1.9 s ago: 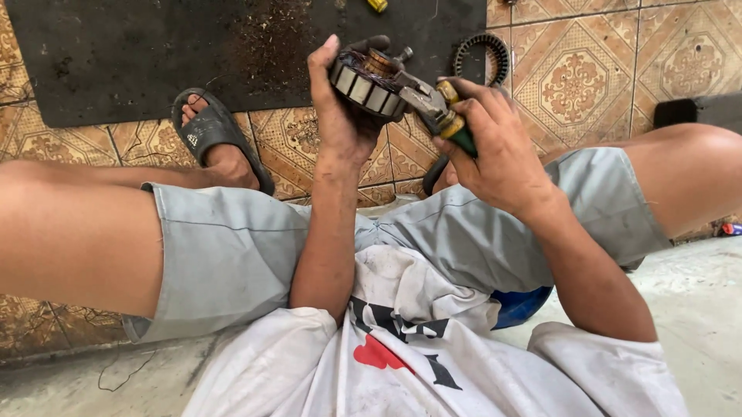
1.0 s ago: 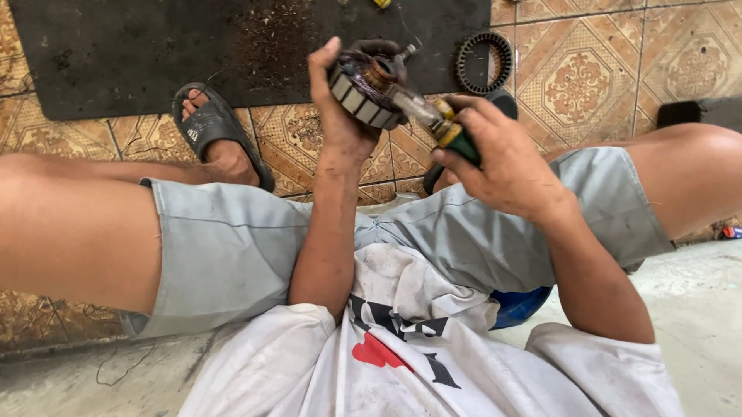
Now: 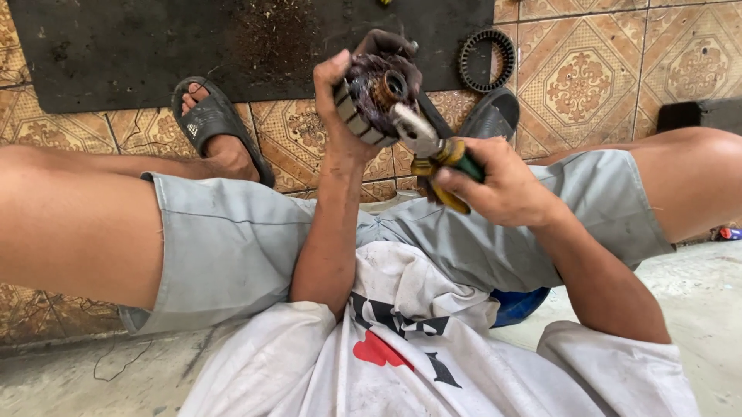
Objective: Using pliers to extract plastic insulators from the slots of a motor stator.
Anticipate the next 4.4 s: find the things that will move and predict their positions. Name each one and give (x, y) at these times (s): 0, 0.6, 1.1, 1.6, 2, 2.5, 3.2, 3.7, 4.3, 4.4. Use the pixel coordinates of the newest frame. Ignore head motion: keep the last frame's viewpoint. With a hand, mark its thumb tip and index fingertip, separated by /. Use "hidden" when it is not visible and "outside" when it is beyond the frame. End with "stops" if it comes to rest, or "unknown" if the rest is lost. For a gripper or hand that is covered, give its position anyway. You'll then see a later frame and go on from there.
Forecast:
round motor core with copper windings: (376, 100) (387, 69) (384, 69) (393, 72) (390, 72) (398, 77) (434, 92) (393, 68) (386, 67) (384, 63)
pliers with green and yellow handles: (435, 156) (446, 129) (466, 99) (477, 88) (472, 100) (450, 132) (480, 155) (451, 131) (471, 130) (458, 116)
left hand: (344, 63)/(402, 49) (383, 47)/(380, 40) (381, 49)/(379, 49) (397, 51)/(391, 54) (408, 57)/(386, 47) (389, 54)/(395, 54) (412, 56)/(443, 68) (399, 49)/(390, 52) (341, 40)/(394, 40) (353, 41)/(381, 34)
right hand: (442, 178)/(447, 179) (438, 156)/(450, 127) (462, 131)/(471, 99) (479, 118)/(486, 92) (471, 123)/(488, 95) (448, 161)/(451, 158) (512, 169)/(450, 135) (441, 157)/(463, 155) (463, 158)/(471, 148) (451, 146)/(468, 116)

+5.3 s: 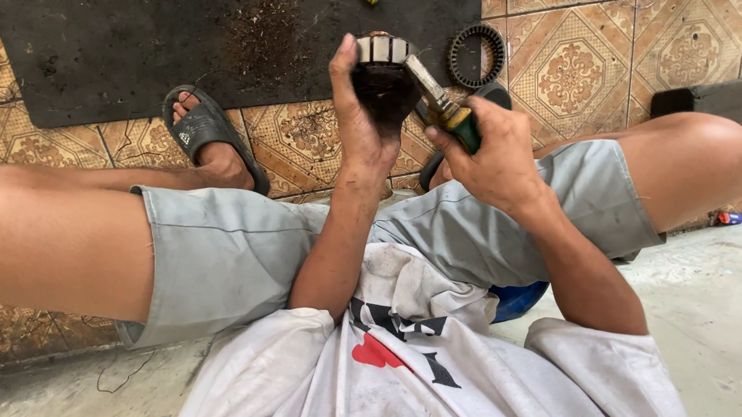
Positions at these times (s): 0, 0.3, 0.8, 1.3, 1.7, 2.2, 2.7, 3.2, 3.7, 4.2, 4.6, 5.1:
round motor core with copper windings: (383, 65) (378, 68) (370, 78) (390, 63) (374, 62) (374, 74) (384, 79) (378, 73) (354, 65) (358, 60) (378, 65) (379, 69)
pliers with green and yellow handles: (450, 114) (437, 126) (440, 122) (452, 130) (450, 119) (468, 89) (472, 104) (451, 127) (460, 120) (445, 120) (454, 108) (453, 116)
left hand: (348, 52)/(377, 41) (335, 67)/(372, 47) (349, 84)/(348, 33) (380, 59)/(363, 16) (359, 55)/(347, 21) (387, 61)/(350, 21) (405, 70)/(364, 24) (390, 63)/(363, 21) (308, 47)/(352, 20) (305, 45)/(357, 32) (327, 57)/(373, 43) (334, 66)/(368, 42)
right hand: (432, 132)/(447, 112) (429, 145)/(444, 158) (430, 143)/(439, 149) (436, 156)/(447, 139) (443, 146)/(456, 104) (473, 117)/(476, 91) (452, 123)/(478, 97) (439, 148)/(451, 153) (451, 146)/(454, 141) (440, 149)/(453, 120) (441, 131)/(453, 90) (436, 133)/(451, 108)

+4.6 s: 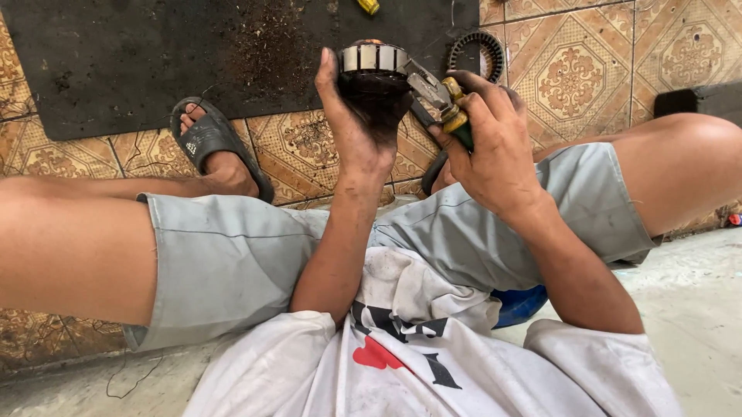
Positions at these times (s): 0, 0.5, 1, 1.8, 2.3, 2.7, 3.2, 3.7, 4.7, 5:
round motor core with copper windings: (373, 68) (374, 72) (371, 72) (389, 79) (337, 80) (367, 66) (390, 70) (379, 74) (371, 80) (369, 76)
pliers with green and yellow handles: (450, 109) (449, 117) (437, 127) (445, 143) (462, 109) (457, 106) (451, 103) (453, 121) (450, 118) (456, 116)
left hand: (323, 62)/(368, 47) (330, 71)/(363, 46) (320, 67)/(369, 51) (404, 75)/(396, 55) (297, 61)/(343, 51) (325, 56)/(374, 45) (349, 62)/(373, 52) (338, 60)/(382, 53) (326, 73)/(362, 65) (323, 71)/(346, 65)
right hand: (438, 132)/(448, 91) (432, 134)/(446, 109) (429, 151)/(429, 149) (437, 173)/(430, 157) (464, 130)/(450, 124) (444, 130)/(449, 105) (437, 124)/(451, 98) (435, 137)/(442, 131) (440, 128)/(451, 114) (457, 130)/(465, 107)

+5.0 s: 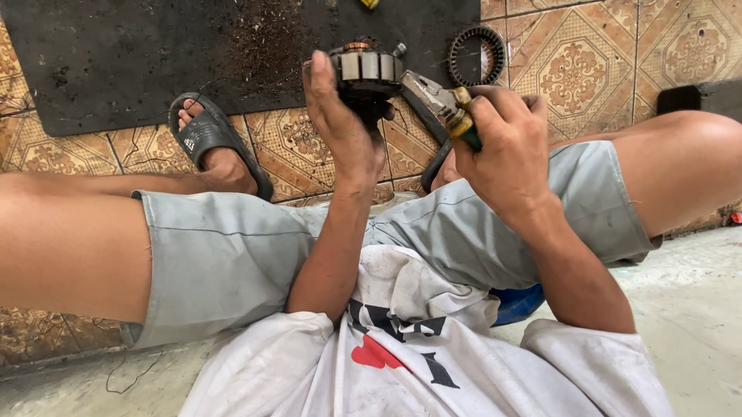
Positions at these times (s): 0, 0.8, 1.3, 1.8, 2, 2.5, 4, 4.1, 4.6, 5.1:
round motor core with copper windings: (366, 72) (365, 72) (380, 76) (365, 92) (378, 111) (374, 69) (358, 91) (362, 84) (382, 74) (358, 80)
pliers with green and yellow handles: (456, 112) (465, 103) (434, 139) (442, 145) (464, 114) (442, 145) (531, 106) (541, 112) (502, 147) (540, 145)
left hand: (320, 67)/(343, 60) (344, 64)/(346, 56) (330, 54)/(391, 57) (311, 65)/(356, 49) (352, 96)/(382, 74) (388, 60)/(364, 46) (324, 61)/(357, 45) (331, 65)/(354, 44) (334, 50)/(384, 38) (315, 57)/(356, 31)
right hand: (457, 126)/(464, 103) (464, 127)/(475, 102) (425, 164)/(427, 162) (437, 175)/(439, 171) (450, 144)/(440, 135) (430, 161)/(436, 150) (520, 133)/(505, 109) (527, 144)/(516, 115) (484, 181)/(476, 157) (525, 180)/(510, 142)

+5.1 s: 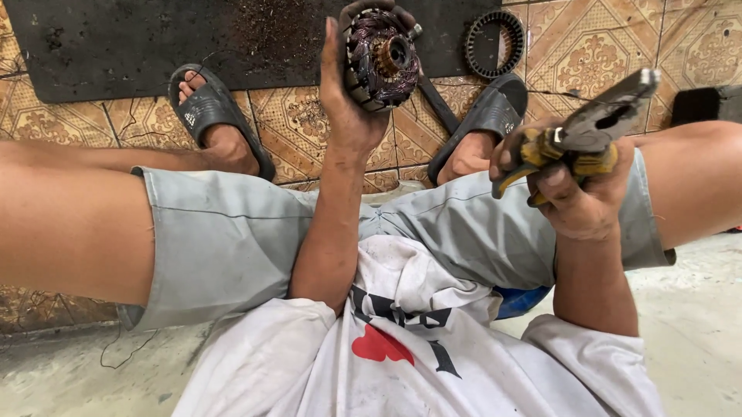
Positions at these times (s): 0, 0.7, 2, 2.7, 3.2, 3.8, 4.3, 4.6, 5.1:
round motor core with copper windings: (378, 60) (369, 62) (386, 113) (377, 130) (369, 141) (393, 162) (386, 160) (385, 170) (396, 190)
pliers with green and yellow handles: (570, 144) (554, 163) (590, 131) (541, 149) (531, 153) (523, 156) (523, 156) (522, 158) (526, 163)
left hand: (334, 31)/(381, 5) (316, 44)/outside (394, 142)/(301, 103) (245, 104)/(387, 51) (241, 107)/(391, 56) (267, 163)/(362, 92) (286, 195)/(395, 75) (309, 241)/(403, 92) (344, 279)/(428, 132)
right hand: (551, 180)/(537, 137) (529, 197)/(529, 153) (568, 164)/(576, 117) (516, 174)/(516, 135) (505, 182)/(508, 143) (494, 187)/(501, 148) (492, 187)/(500, 149) (490, 188)/(501, 149) (495, 190)/(505, 144)

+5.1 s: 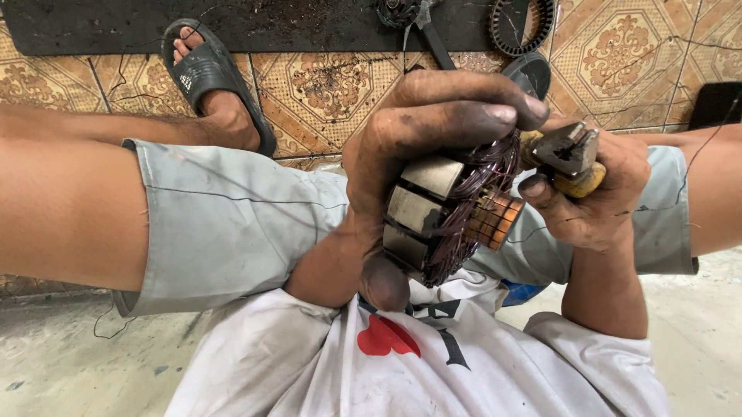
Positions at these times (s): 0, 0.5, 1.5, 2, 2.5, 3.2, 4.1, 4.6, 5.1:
round motor core with copper windings: (450, 206) (431, 150) (382, 42) (431, 60) (445, 66) (457, 71) (452, 62) (419, 59) (405, 40)
pliers with green and yellow handles: (565, 160) (553, 156) (488, 146) (510, 121) (514, 120) (511, 135) (515, 128) (639, 98) (537, 120)
left hand: (379, 310)/(496, 135) (293, 184)/(438, 55) (311, 40)/outside (365, 33)/outside (407, 59)/outside (422, 17)/outside (463, 48)/outside (369, 25)/outside (347, 7)/outside
right hand: (526, 188)/(542, 137) (514, 184)/(529, 141) (470, 174)/(485, 151) (485, 133)/(514, 111) (503, 122)/(528, 115) (491, 142)/(511, 127) (486, 144)/(493, 129) (624, 118)/(608, 87) (513, 146)/(514, 132)

